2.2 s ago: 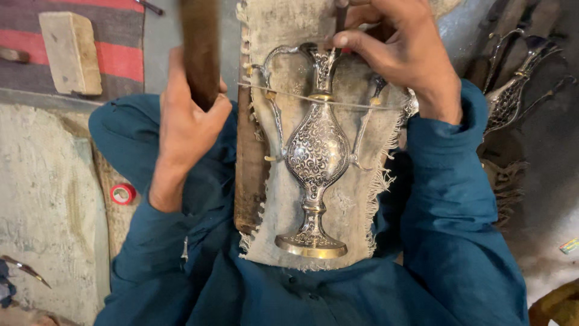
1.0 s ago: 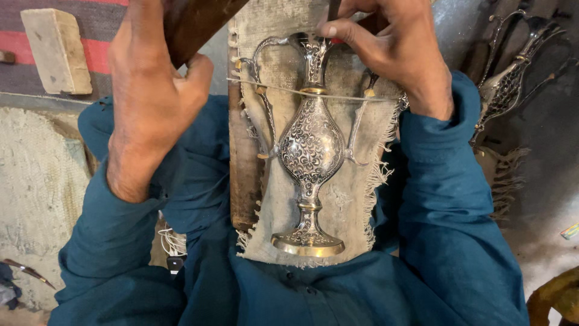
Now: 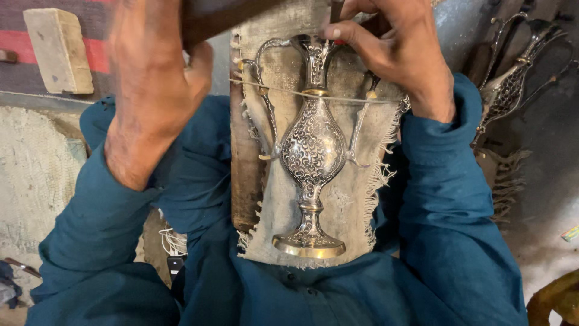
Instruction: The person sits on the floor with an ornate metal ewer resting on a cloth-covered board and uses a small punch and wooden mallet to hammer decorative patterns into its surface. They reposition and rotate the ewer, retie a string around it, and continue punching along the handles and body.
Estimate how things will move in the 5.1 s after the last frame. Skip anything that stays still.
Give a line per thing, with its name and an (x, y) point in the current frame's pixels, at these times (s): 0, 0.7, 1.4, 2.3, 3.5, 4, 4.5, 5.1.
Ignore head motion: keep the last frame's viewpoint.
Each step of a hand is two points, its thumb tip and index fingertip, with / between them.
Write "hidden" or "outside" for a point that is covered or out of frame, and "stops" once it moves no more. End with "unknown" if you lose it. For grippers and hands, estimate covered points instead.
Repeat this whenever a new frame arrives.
scroll-patterned metal ewer: (313, 146) (313, 146) (313, 146) (312, 152) (287, 218) hidden hidden hidden
wooden mallet stick: (213, 16) (218, 24) (224, 179) (214, 205) stops
small metal punch with red tape: (336, 18) (336, 19) (403, 148) hidden hidden hidden hidden hidden
thin beige string: (313, 96) (313, 96) (313, 96) (300, 47) (319, 96) (345, 89) (334, 85) (329, 86)
left hand: (177, 55)/(193, 3) (180, 47)/outside (201, 197)/(210, 163) (241, 40)/(242, 39) (243, 90)/(254, 95) (281, 98)/(282, 93) (278, 82)/(279, 82) (278, 79)/(279, 76)
right hand: (340, 28)/(347, 19) (339, 32)/(345, 14) (393, 140)/(384, 129) (312, 144)/(317, 134) (257, 217)/(275, 184) unknown

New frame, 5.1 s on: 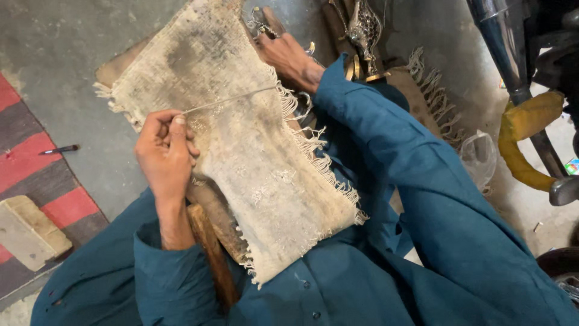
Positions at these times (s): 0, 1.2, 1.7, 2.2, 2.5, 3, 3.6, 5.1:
honeycomb-patterned metal ewer: (364, 27) (364, 27) (362, 18) (368, 5) (349, 85) (300, 194) (266, 193) (241, 200)
thin beige string: (228, 100) (230, 100) (226, 99) (220, 100) (218, 110) (196, 138) (198, 156) (218, 195)
left hand: (180, 117)/(182, 115) (179, 119)/(181, 117) (179, 118)/(181, 115) (176, 118)/(180, 116) (174, 121)/(180, 122) (161, 155)/(170, 146) (142, 172)/(176, 156) (196, 249)/(188, 232)
right hand: (274, 47)/(249, 36) (360, 17)/outside (344, 42)/(372, 4) (350, 36)/outside (345, 139)/(357, 56) (325, 184)/(264, 188) (274, 183)/(237, 185) unknown

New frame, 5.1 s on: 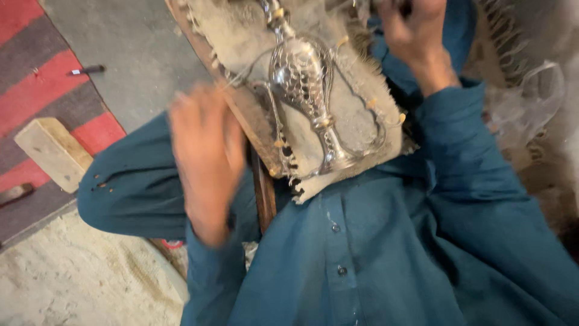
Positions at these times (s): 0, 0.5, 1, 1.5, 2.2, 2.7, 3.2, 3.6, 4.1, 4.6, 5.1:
honeycomb-patterned metal ewer: (299, 71) (292, 64) (288, 57) (280, 66) (280, 66) (260, 63) stops
wooden mallet stick: (264, 195) (264, 195) (264, 195) (264, 195) (264, 195) (264, 195) (259, 190) (134, 157) (236, 81) (244, 70) (249, 68)
small metal punch with red tape: hidden hidden (380, 87) (427, 91) (454, 48) (387, 51) (344, 84) (338, 86) stops
thin beige string: (285, 47) (285, 47) (273, 79) (317, 83) (288, 95) stops
left hand: (247, 128)/(240, 103) (324, 169)/(320, 162) (321, 167)/(320, 160) (261, 90)/(245, 87) (287, 141)/(277, 127) (324, 165)/(332, 148) (266, 167)/(242, 142) (189, 181)/(156, 147) (217, 126)/(211, 71) (226, 106)/(232, 42) (221, 102)/(228, 43)

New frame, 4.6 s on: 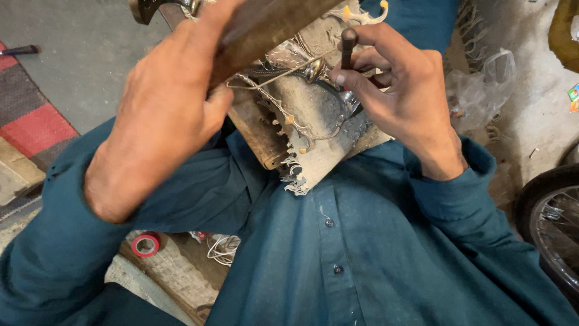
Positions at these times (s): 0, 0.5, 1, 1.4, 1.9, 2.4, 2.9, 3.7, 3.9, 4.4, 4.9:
wooden mallet stick: (258, 32) (261, 30) (217, 30) (221, 26) (204, 25) (195, 25) (185, 32) (226, 70) (262, 49) (275, 44) (259, 32)
small metal punch with red tape: (346, 57) (346, 57) (346, 56) (345, 58) (343, 58) (342, 57) (397, 23) (345, 51) (344, 53) (341, 54) (340, 55)
left hand: (220, 83)/outside (213, 79)/(230, 1) (216, 69)/outside (210, 72)/(212, 6) (213, 71)/(210, 3) (210, 71)/(199, 5) (184, 91)/(171, 26) (229, 126)/(196, 84) (217, 114)/(206, 51) (220, 94)/(237, 14) (208, 84)/(226, 8)
right hand: (338, 71)/(349, 39) (342, 73)/(352, 40) (338, 72)/(348, 41) (338, 72)/(345, 42) (338, 74)/(344, 39) (339, 76)/(341, 37) (380, 37)/(389, 8) (338, 64)/(346, 35) (339, 67)/(346, 41) (336, 68)/(339, 40) (335, 72)/(339, 41)

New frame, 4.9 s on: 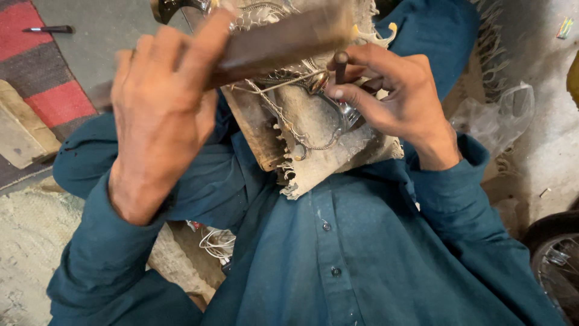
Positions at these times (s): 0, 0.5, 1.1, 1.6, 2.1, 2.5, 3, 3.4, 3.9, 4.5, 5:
wooden mallet stick: (240, 56) (209, 38) (237, 60) (248, 54) (100, 109) (214, 63) (230, 62) (231, 50) (196, 32) (225, 30) (87, 77)
small metal punch with red tape: (340, 75) (340, 76) (339, 73) (339, 74) (340, 61) (345, 65) (340, 72) (338, 68) (337, 68) (336, 64) (348, 43)
left hand: (208, 89)/(226, 23) (215, 84)/(218, 18) (205, 85)/(232, 21) (215, 91)/(226, 20) (214, 121)/(165, 68) (218, 124)/(194, 65) (207, 93)/(217, 19) (196, 84)/(216, 16) (199, 75)/(206, 10) (188, 69)/(201, 7) (215, 109)/(170, 51)
right hand: (335, 90)/(340, 61) (336, 91)/(336, 60) (336, 90)/(339, 57) (334, 90)/(338, 62) (341, 80)/(343, 43) (339, 75)/(349, 46) (334, 79)/(341, 52) (333, 79)/(336, 48) (333, 83)/(338, 47) (331, 83)/(335, 49) (340, 60)/(346, 36)

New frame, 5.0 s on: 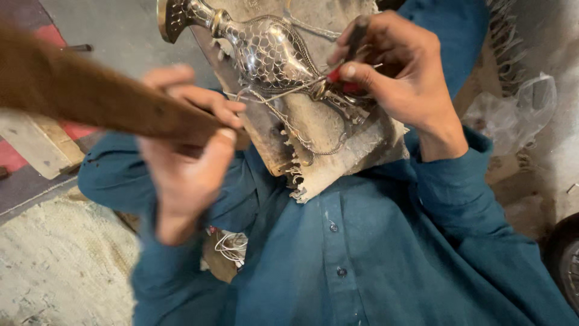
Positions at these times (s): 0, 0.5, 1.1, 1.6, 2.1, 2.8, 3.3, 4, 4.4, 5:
wooden mallet stick: (113, 101) (165, 74) (233, 60) (232, 60) (207, 43) (185, 43) (200, 34) (146, 108) (212, 91) (231, 78)
small metal punch with red tape: (349, 52) (336, 63) (335, 67) (333, 69) (332, 67) (332, 67) (331, 66) (314, 65) stops
left hand: (226, 121)/(183, 72) (220, 123)/(191, 83) (197, 94)/(219, 26) (200, 88)/(205, 14) (199, 84)/(211, 16) (199, 79)/(198, 17) (193, 78)/(215, 20) (235, 143)/(200, 111) (222, 138)/(192, 99) (216, 116)/(206, 57)
right hand: (342, 69)/(346, 45) (331, 76)/(338, 45) (326, 79)/(334, 45) (326, 81)/(330, 46) (327, 81)/(334, 44) (329, 82)/(329, 44) (331, 80)/(330, 43) (320, 79)/(309, 42) (322, 85)/(309, 50) (324, 89)/(311, 51)

